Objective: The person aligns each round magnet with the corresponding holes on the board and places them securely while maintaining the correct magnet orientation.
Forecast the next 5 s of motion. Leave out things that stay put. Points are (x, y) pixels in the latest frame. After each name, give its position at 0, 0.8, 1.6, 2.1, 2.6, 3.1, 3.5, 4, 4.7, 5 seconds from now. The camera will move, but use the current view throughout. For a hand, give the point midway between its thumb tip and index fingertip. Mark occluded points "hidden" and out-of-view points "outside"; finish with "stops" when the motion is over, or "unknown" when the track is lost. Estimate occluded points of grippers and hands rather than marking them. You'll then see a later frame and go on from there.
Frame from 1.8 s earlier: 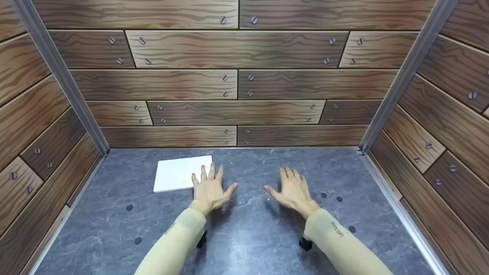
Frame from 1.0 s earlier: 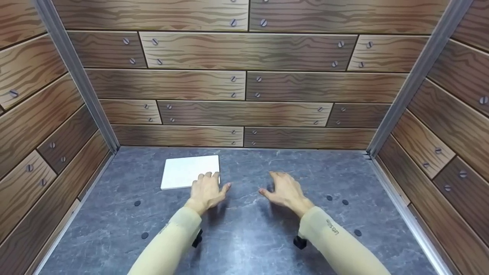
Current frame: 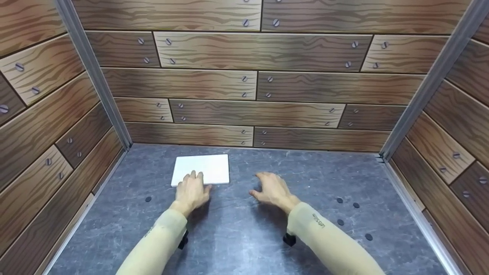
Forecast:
left hand: (214, 183) (201, 181) (189, 180) (192, 182) (192, 183) (194, 186) (194, 187) (195, 187) (199, 189) (202, 190)
right hand: (260, 185) (241, 184) (232, 182) (228, 180) (229, 183) (230, 184) (229, 183) (231, 185) (235, 187) (238, 188)

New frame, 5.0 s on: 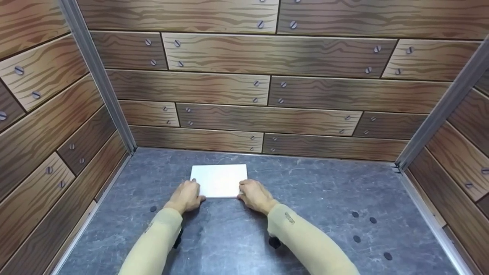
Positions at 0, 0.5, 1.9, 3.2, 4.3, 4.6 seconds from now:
white rectangular board: (219, 181) (225, 183) (245, 188) (262, 197) (275, 207) (276, 208)
left hand: (209, 199) (216, 200) (235, 203) (250, 211) (261, 222) (262, 223)
right hand: (247, 198) (255, 200) (276, 207) (293, 219) (309, 231) (310, 232)

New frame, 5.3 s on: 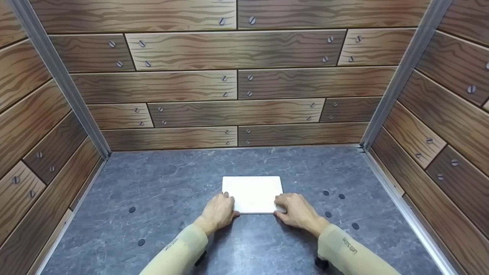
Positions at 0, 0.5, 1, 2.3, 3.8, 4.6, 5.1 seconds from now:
right hand: (284, 212) (287, 204) (301, 198) (336, 195) (348, 197) stops

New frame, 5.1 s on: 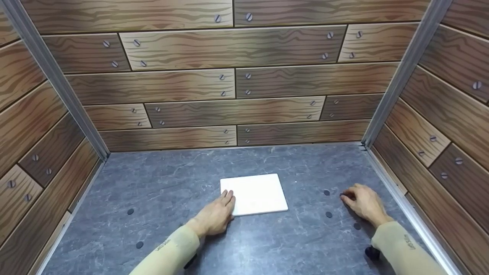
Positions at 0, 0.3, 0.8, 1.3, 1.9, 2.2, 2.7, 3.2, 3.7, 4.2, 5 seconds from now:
small round black magnet: (342, 195) (342, 192) (338, 188) (327, 187) (315, 183) (310, 183) (301, 181) (292, 180) (278, 183) (265, 185) (254, 181)
right hand: (346, 199) (346, 197) (342, 190) (332, 190) (320, 187) (315, 186) (307, 184) (299, 183) (283, 186) (271, 188) (260, 184)

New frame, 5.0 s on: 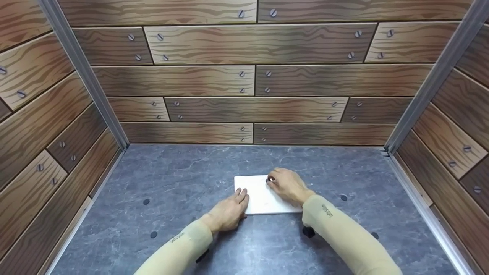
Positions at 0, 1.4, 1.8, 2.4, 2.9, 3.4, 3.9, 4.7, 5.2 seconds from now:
right hand: (274, 184) (270, 182) (274, 179) (286, 174) (297, 173) (310, 173) (320, 175) (336, 180) (344, 186)

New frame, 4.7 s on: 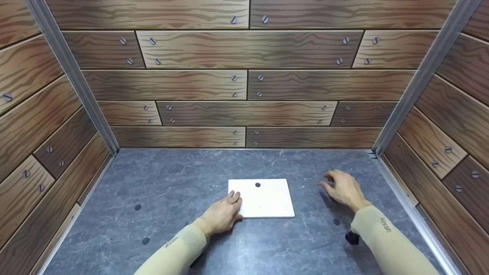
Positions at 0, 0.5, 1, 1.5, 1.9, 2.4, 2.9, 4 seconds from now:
small round black magnet: (335, 198) (335, 198) (335, 198) (335, 198) (335, 198) (335, 198) (334, 198) (326, 190)
right hand: (327, 182) (334, 187) (337, 195) (339, 200) (338, 201) (338, 202) (338, 202) (331, 193)

